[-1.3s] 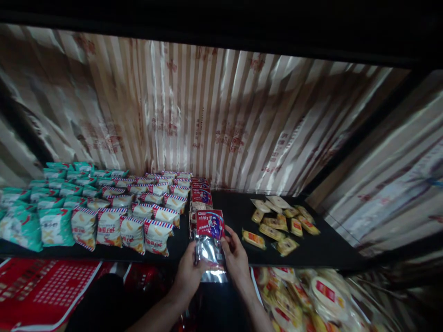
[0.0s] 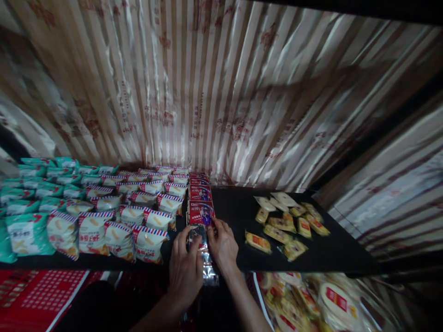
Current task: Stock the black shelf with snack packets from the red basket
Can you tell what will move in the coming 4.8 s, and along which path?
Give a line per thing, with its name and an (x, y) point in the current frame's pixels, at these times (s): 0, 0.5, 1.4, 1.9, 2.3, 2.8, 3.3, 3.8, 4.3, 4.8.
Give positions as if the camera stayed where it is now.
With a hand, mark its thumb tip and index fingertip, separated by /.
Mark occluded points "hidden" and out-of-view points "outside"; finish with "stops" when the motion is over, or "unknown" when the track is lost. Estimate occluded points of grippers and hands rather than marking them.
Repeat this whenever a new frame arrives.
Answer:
red and silver foil snack packet: (201, 225) (203, 220) (201, 219) (201, 214) stops
left hand: (196, 252)/(201, 237) (211, 227)/(214, 218) (210, 231)/(211, 219) (213, 221)/(213, 211) (213, 213)/(209, 201) (210, 214)/(206, 201) (209, 214)/(205, 201) (209, 220)/(204, 205) (201, 240)/(202, 228) outside/(157, 330)
right hand: (213, 227)/(212, 218) (220, 225)/(216, 219) (216, 213)/(210, 206) (228, 204)/(217, 199) (227, 192)/(215, 188) (222, 195)/(209, 191) (219, 195)/(209, 192) (223, 205)/(212, 203) (221, 219)/(218, 212) (159, 318)/(153, 312)

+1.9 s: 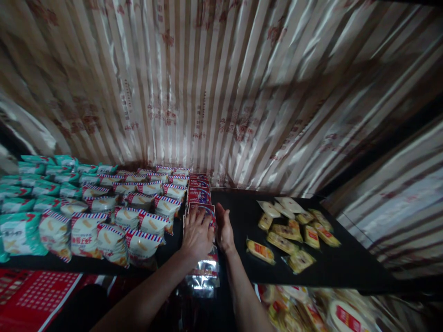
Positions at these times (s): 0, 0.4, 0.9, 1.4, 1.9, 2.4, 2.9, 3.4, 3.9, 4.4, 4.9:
red and silver foil snack packet: hidden hidden hidden hidden hidden hidden hidden hidden (155, 314) (153, 325) (170, 310)
left hand: (211, 227)/(212, 216) (212, 218)/(208, 205) (209, 219)/(205, 205) (207, 219)/(203, 205) (207, 225)/(202, 210) (197, 249)/(199, 234) outside (155, 312)/(156, 319) (136, 331)/(141, 309) outside outside
right hand: (228, 210)/(217, 203) (228, 197)/(215, 192) (222, 199)/(209, 194) (219, 199)/(209, 195) (222, 210)/(212, 207) (220, 226)/(217, 217) (150, 330)/(145, 322) outside/(149, 331) outside/(142, 316) outside outside

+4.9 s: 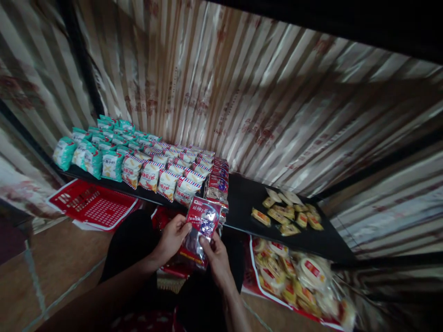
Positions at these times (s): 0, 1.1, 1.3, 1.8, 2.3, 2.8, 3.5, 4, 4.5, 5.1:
red and silver foil snack packet: (201, 230) (227, 191) (220, 190) stops
red and silver foil snack packet: hidden hidden hidden hidden hidden hidden hidden (179, 242) (182, 243) (205, 231)
left hand: (192, 224)/(187, 229) (217, 197)/(217, 192) (214, 201)/(215, 195) (209, 201)/(211, 195) (207, 204)/(210, 197) (207, 205)/(209, 198) (176, 252)/(178, 249) (178, 253)/(179, 249) (180, 236)/(178, 238) (191, 224)/(190, 225)
right hand: (203, 238)/(203, 228) (232, 191)/(232, 187) (227, 190)/(229, 184) (225, 193)/(229, 188) (219, 189)/(220, 183) (215, 190)/(217, 184) (183, 250)/(181, 246) (176, 254)/(172, 254) (187, 244)/(182, 242) (201, 243)/(198, 244)

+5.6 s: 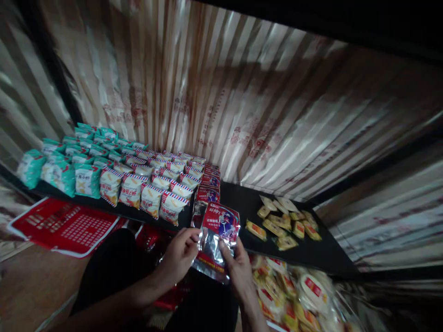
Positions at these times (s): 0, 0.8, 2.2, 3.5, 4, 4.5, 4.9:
red and silver foil snack packet: (217, 241) (219, 172) (213, 171) stops
red and silver foil snack packet: hidden hidden hidden hidden (167, 252) (164, 254) (173, 272)
left hand: (197, 244)/(202, 233) (228, 196)/(229, 183) (220, 187)/(219, 182) unknown
right hand: (222, 241)/(222, 231) (225, 169)/(225, 168) (220, 171)/(220, 169) (164, 269)/(159, 266) (168, 264)/(163, 260) (169, 269)/(164, 255) (177, 281)/(170, 271)

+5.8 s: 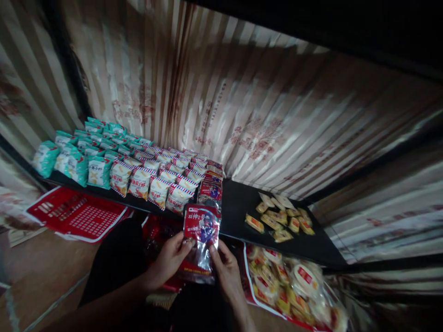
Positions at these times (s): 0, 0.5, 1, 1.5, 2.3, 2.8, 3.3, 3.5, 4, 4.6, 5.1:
red and silver foil snack packet: (199, 243) (232, 200) (220, 171) (215, 171) stops
left hand: (196, 243)/(197, 242) (221, 219)/(227, 201) (221, 191)/(224, 178) (219, 190)/(220, 179) (218, 191)/(218, 181) (217, 193)/(218, 183) (218, 191)/(219, 185) (218, 191)/(219, 184) (220, 191)/(221, 183) (159, 261)/(169, 257) unknown
right hand: (211, 248)/(206, 241) (239, 190)/(240, 191) (224, 165)/(226, 166) (220, 168)/(223, 167) (211, 169)/(211, 166) (209, 171)/(210, 166) (210, 171)/(211, 166) (209, 171)/(210, 166) (214, 168)/(213, 165) (172, 243)/(167, 241) unknown

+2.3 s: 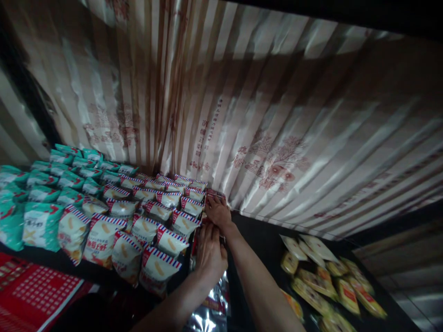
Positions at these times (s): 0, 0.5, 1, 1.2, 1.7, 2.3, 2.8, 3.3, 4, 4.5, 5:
left hand: (218, 247)/(218, 227) (217, 249)/(217, 230) (217, 247)/(219, 232) (218, 247)/(220, 232) (221, 249)/(222, 233) outside unknown
right hand: (207, 204)/(208, 198) (206, 207)/(206, 198) (206, 206)/(208, 198) (206, 206)/(207, 198) (211, 203)/(210, 198) outside unknown

